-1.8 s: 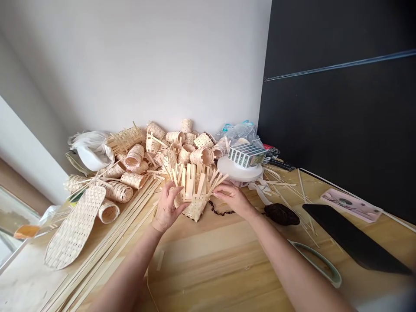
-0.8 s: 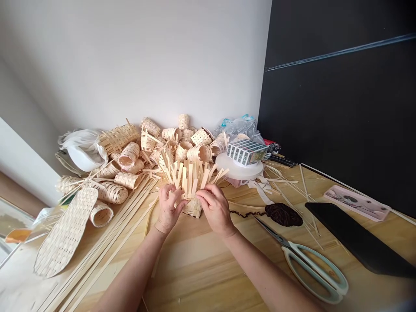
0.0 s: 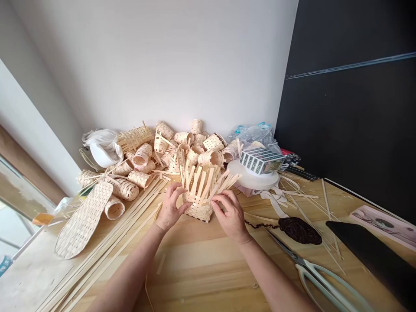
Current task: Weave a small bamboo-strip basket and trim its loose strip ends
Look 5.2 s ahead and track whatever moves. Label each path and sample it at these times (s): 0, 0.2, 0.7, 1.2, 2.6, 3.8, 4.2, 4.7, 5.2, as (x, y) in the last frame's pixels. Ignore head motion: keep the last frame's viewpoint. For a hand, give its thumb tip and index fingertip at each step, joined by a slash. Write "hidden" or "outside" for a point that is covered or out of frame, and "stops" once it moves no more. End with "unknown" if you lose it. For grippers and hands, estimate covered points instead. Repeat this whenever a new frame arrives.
unfinished woven bamboo basket: (200, 198) (200, 195) (198, 196) (198, 195) (191, 207) (194, 244) (194, 243) (189, 259) (189, 259)
left hand: (190, 201)/(186, 191) (190, 203)/(189, 192) (188, 199)/(187, 193) (186, 200)/(187, 194) (184, 180)/(186, 179) (173, 197)/(179, 183) (199, 247)/(182, 213) (194, 250)/(185, 218) (199, 254)/(189, 231)
right hand: (215, 199)/(211, 201) (213, 198)/(210, 201) (210, 198)/(207, 202) (210, 200)/(205, 200) (196, 189)/(201, 195) (195, 202)/(201, 212) (194, 214)/(196, 216) (193, 222)/(192, 223) (194, 226)/(194, 228)

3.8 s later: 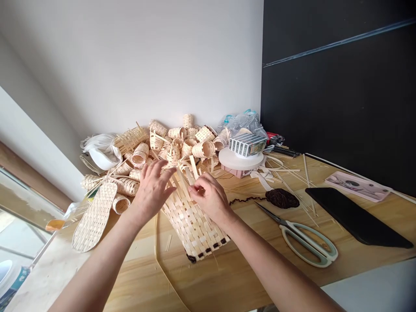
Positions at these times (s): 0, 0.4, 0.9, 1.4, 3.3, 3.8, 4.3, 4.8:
unfinished woven bamboo basket: (193, 218) (193, 217) (190, 232) (191, 233) (211, 238) (205, 241) (211, 239) (211, 239)
left hand: (171, 184)/(175, 171) (197, 219)/(180, 196) (194, 224)/(184, 201) (198, 225)/(188, 210) unknown
right hand: (191, 186)/(196, 193) (190, 195)/(192, 196) (191, 203)/(190, 204) (193, 207)/(193, 208) (234, 215)/(212, 202) (227, 209)/(203, 193) (226, 229)/(213, 220) (219, 234)/(201, 208)

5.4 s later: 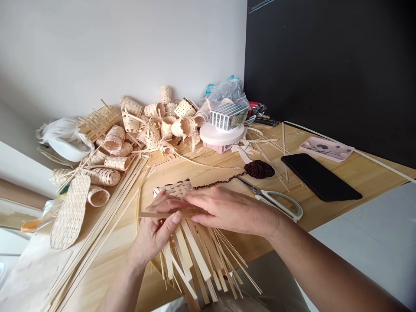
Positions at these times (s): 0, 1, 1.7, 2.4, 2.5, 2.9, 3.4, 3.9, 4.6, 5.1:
unfinished woven bamboo basket: (184, 224) (177, 236) (175, 244) (181, 247) (182, 247) (185, 241) (185, 241) (183, 240) (189, 237) (188, 240)
left hand: (182, 213)/(190, 208) (165, 213)/(170, 212) (166, 207)/(172, 213) (174, 213)/(170, 232) (175, 213)/(166, 234) (173, 211)/(169, 231) (176, 214)/(177, 227) (179, 233)/(185, 218) (178, 227)/(187, 224) (180, 228)/(189, 229)
right hand: (192, 218)/(184, 213) (194, 237)/(180, 233) (172, 251)/(173, 252) (197, 243)/(185, 263) (196, 239)/(187, 262) (194, 232)/(190, 259) (193, 227)/(187, 247) (179, 228)/(187, 231) (176, 206)/(168, 202) (186, 208)/(174, 211)

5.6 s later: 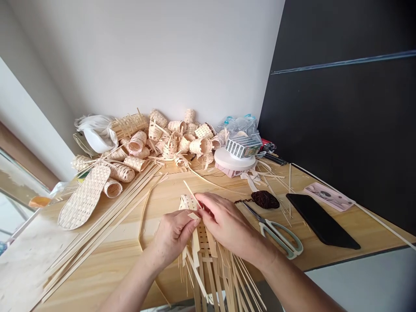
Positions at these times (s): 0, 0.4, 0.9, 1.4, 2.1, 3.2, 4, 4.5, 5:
unfinished woven bamboo basket: (203, 237) (203, 234) (202, 237) (206, 237) (209, 234) (211, 231) (215, 232) stops
left hand: (198, 220)/(202, 230) (197, 214)/(200, 217) (199, 211)/(196, 218) (188, 226)/(194, 223) (191, 224)/(195, 221) (191, 215)/(190, 228) (200, 220)/(208, 221) (205, 221)/(210, 220) (206, 223)/(211, 220)
right hand: (204, 207)/(193, 207) (204, 206)/(198, 204) (199, 216)/(196, 220) (201, 224)/(200, 216) (209, 228)/(200, 207) (218, 227)/(204, 225) (219, 230)/(210, 215) (221, 226)/(209, 219) (222, 224)/(212, 224)

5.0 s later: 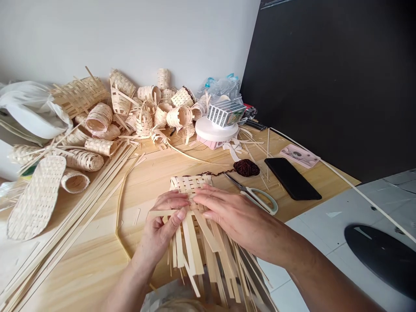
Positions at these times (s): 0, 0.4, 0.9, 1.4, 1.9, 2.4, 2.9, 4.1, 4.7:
unfinished woven bamboo basket: (196, 218) (194, 223) (189, 227) (190, 221) (186, 225) (181, 225) (180, 227) (191, 219) (196, 213)
left hand: (185, 211)/(191, 205) (172, 241)/(185, 194) (171, 194)/(186, 194) (179, 239)/(182, 213) (173, 222)/(182, 215) (159, 207)/(166, 207) (152, 198)/(156, 202) (157, 198)/(165, 197) (174, 205)/(173, 205)
right hand: (204, 209)/(192, 211) (205, 205)/(191, 199) (192, 202)/(166, 202) (183, 201)/(168, 195) (189, 201)/(162, 197) (181, 201)/(162, 200) (179, 203)/(158, 207) (192, 206)/(176, 203) (199, 204)/(186, 186)

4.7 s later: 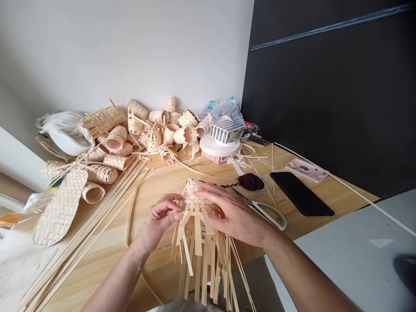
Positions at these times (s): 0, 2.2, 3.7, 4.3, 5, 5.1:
unfinished woven bamboo basket: (202, 222) (212, 229) (216, 218) (215, 223) (214, 229) (215, 228)
left hand: (181, 214)/(180, 214) (198, 229)/(203, 231) (199, 224)/(206, 223) (201, 222)/(209, 222) stops
right hand: (204, 214)/(192, 197) (213, 223)/(215, 235) (224, 214)/(215, 209) (227, 209)/(217, 202) (222, 214)/(209, 223) (234, 226)/(212, 225)

